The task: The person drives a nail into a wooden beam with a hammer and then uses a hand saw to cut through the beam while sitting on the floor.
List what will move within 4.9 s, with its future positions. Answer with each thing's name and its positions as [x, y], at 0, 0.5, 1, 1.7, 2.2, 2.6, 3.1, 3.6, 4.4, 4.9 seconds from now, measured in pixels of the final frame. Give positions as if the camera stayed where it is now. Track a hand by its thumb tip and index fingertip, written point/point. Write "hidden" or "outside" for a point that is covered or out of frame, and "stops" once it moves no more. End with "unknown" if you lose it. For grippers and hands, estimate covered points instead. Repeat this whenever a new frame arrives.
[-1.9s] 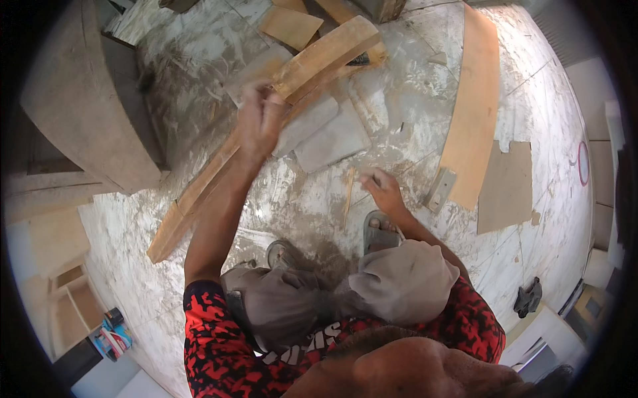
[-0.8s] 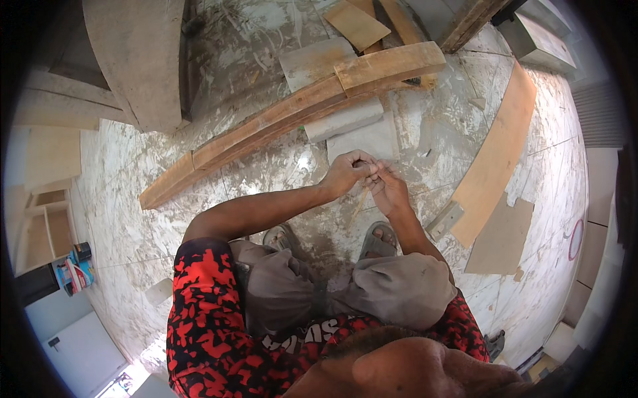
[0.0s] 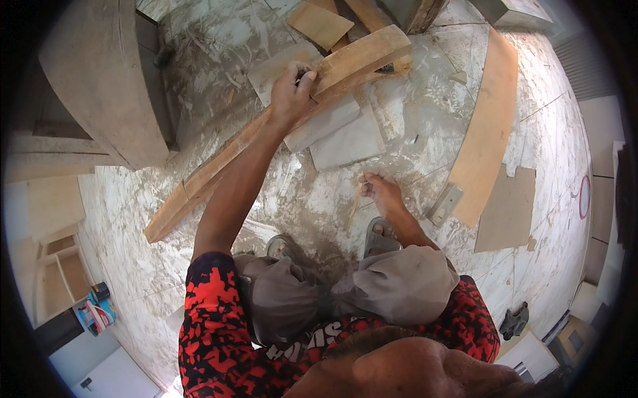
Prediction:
claw hammer with orange handle: hidden hidden [246, 257] [246, 257] [246, 257] [246, 257] [246, 257] [237, 255] [449, 168] [433, 159]
long wooden beam: [259, 127] [254, 135] [243, 138] [291, 92] [271, 106] [273, 129] [274, 127] [274, 127] [274, 127] [260, 130]
left hand: [311, 73]/[309, 73] [311, 71]/[309, 73] [308, 70]/[308, 74] [311, 76]/[306, 74] [318, 105]/[314, 98] [331, 74]/[330, 71] [240, 295]/[241, 290] [249, 262]/[244, 260] [303, 48]/[296, 46] [309, 71]/[305, 65]
right hand: [369, 174]/[365, 173] [379, 190]/[376, 188] [412, 199]/[410, 195] [446, 233]/[444, 232] [403, 317]/[406, 321] [408, 130]/[406, 124] [386, 202]/[388, 198] [305, 209]/[303, 199] [427, 191]/[436, 178] [421, 186]/[424, 170]

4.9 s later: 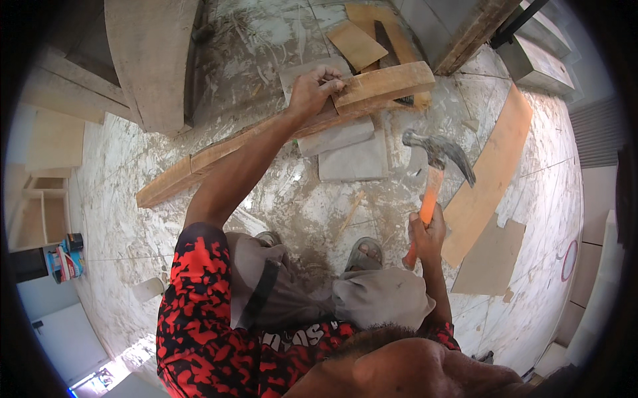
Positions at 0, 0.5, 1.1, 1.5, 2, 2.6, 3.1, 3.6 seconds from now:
claw hammer with orange handle: [432, 191] [400, 125] [417, 110] [391, 121] [407, 126] [405, 129] [399, 158] [399, 151]
small metal nail: [342, 82] [341, 85] [341, 85] [336, 86] [329, 87] stops
left hand: [340, 84]/[337, 78] [345, 94]/[341, 87] [350, 92]/[346, 87] [347, 95]/[342, 86] [344, 115]/[331, 81] [340, 115]/[324, 82] [348, 117]/[328, 89] [343, 118]/[329, 82]
right hand: [416, 214]/[421, 200] [405, 153]/[411, 125] [410, 136]/[417, 109] [399, 141]/[405, 113] [407, 147]/[414, 124] [404, 150]/[412, 127] [394, 176]/[409, 154] [395, 171]/[407, 149]

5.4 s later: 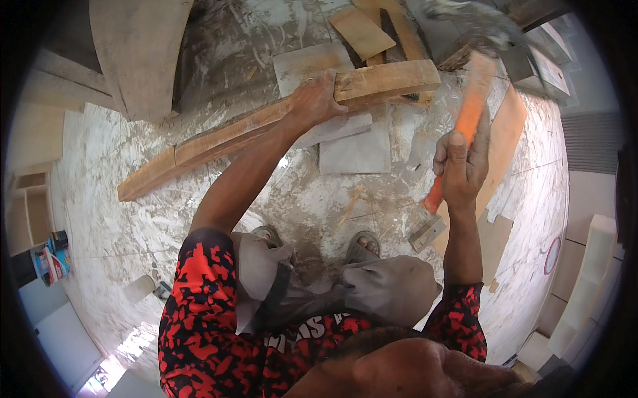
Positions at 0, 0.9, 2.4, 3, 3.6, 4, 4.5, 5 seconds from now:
claw hammer with orange handle: [471, 109] [388, 209] [420, 131] [413, 112] [484, 107] [476, 105] [487, 113] [412, 121]
right hand: [451, 134]/[461, 102] [386, 229]/[388, 213] [412, 166]/[416, 144] [415, 145]/[423, 119] [450, 128]/[451, 105] [447, 127]/[450, 103] [443, 129]/[451, 102] [417, 134]/[428, 105]

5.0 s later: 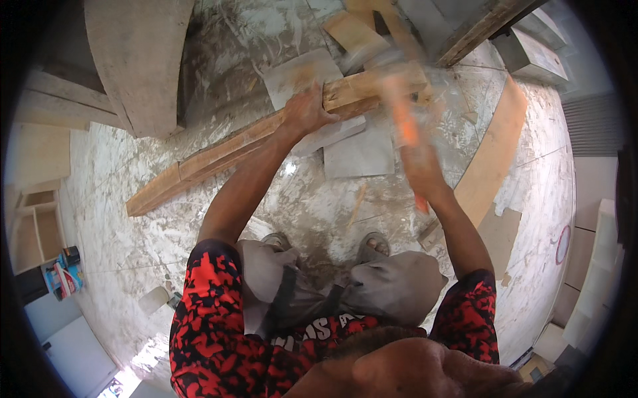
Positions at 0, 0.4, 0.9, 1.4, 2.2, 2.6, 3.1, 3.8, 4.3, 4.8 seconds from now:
claw hammer with orange handle: [404, 121] [413, 119] [378, 127] [380, 127] [439, 101] [411, 105] [454, 105] [379, 122] [412, 111] [368, 133]
long wooden beam: [265, 132] [265, 132] [258, 136] stops
right hand: [409, 134]/[418, 104] [413, 134]/[419, 107] [393, 147]/[394, 125] [383, 147]/[386, 125] [431, 126]/[427, 103] [412, 131]/[410, 114] [420, 133]/[419, 108] [389, 139]/[390, 122] [396, 146]/[398, 119] [375, 151]/[378, 129]

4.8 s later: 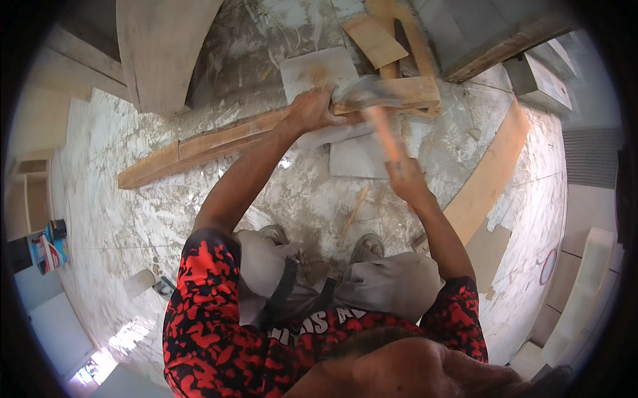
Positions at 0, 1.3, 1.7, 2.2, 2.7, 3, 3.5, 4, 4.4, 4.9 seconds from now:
claw hammer with orange handle: [386, 137] [345, 224] [356, 226] [356, 226] [356, 226] [356, 226] [356, 226] [356, 226] [362, 228] [432, 174]
long wooden beam: [267, 126] [284, 119] [281, 115] [283, 123] [283, 168] [289, 166] [292, 166] [292, 155] [289, 148] [277, 147]
left hand: [345, 123]/[332, 86] [353, 117]/[362, 71] [270, 142]/[270, 103] [249, 145]/[257, 112] [270, 177]/[284, 150] [277, 188]/[288, 150] [276, 182]/[288, 147] [342, 180]/[353, 145] [345, 170]/[351, 137] [331, 170]/[336, 135]
right hand: [389, 155]/[393, 135] [346, 245]/[350, 235] [396, 160]/[410, 144] [428, 100]/[434, 85] [429, 146]/[429, 145] [419, 147]/[425, 147] [421, 156]/[418, 166] [366, 228]/[379, 209] [368, 243]/[370, 233] [415, 190]/[420, 180]

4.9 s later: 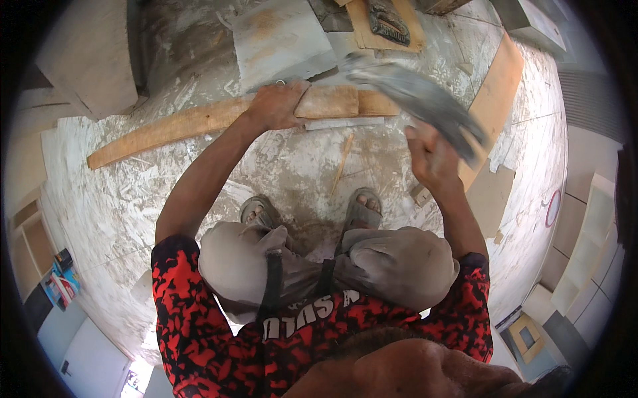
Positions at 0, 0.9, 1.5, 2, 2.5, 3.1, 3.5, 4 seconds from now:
claw hammer with orange handle: [424, 117] [460, 172] [476, 163] [456, 192] stops
long wooden beam: [239, 112] [237, 116] [210, 122] [222, 118] [244, 117] [233, 116] [229, 114] [240, 109]
hand saw: [386, 20] [386, 20] [386, 20] [386, 20] [391, 5] [477, 91] [404, 166] [371, 164]
left hand: [305, 125]/[304, 86] [303, 129]/[308, 87] [333, 126]/[340, 89] [345, 125]/[340, 95] [357, 127]/[346, 96] [352, 123]/[349, 90] [343, 122]/[343, 90] [331, 113]/[331, 84]
right hand: [405, 136]/[409, 123] [443, 161]/[447, 158] [437, 142]/[445, 135] [359, 48]/[368, 19] [392, 34]/[401, 23] [483, 176]/[491, 161] [416, 217]/[428, 195] [374, 218]/[384, 198]

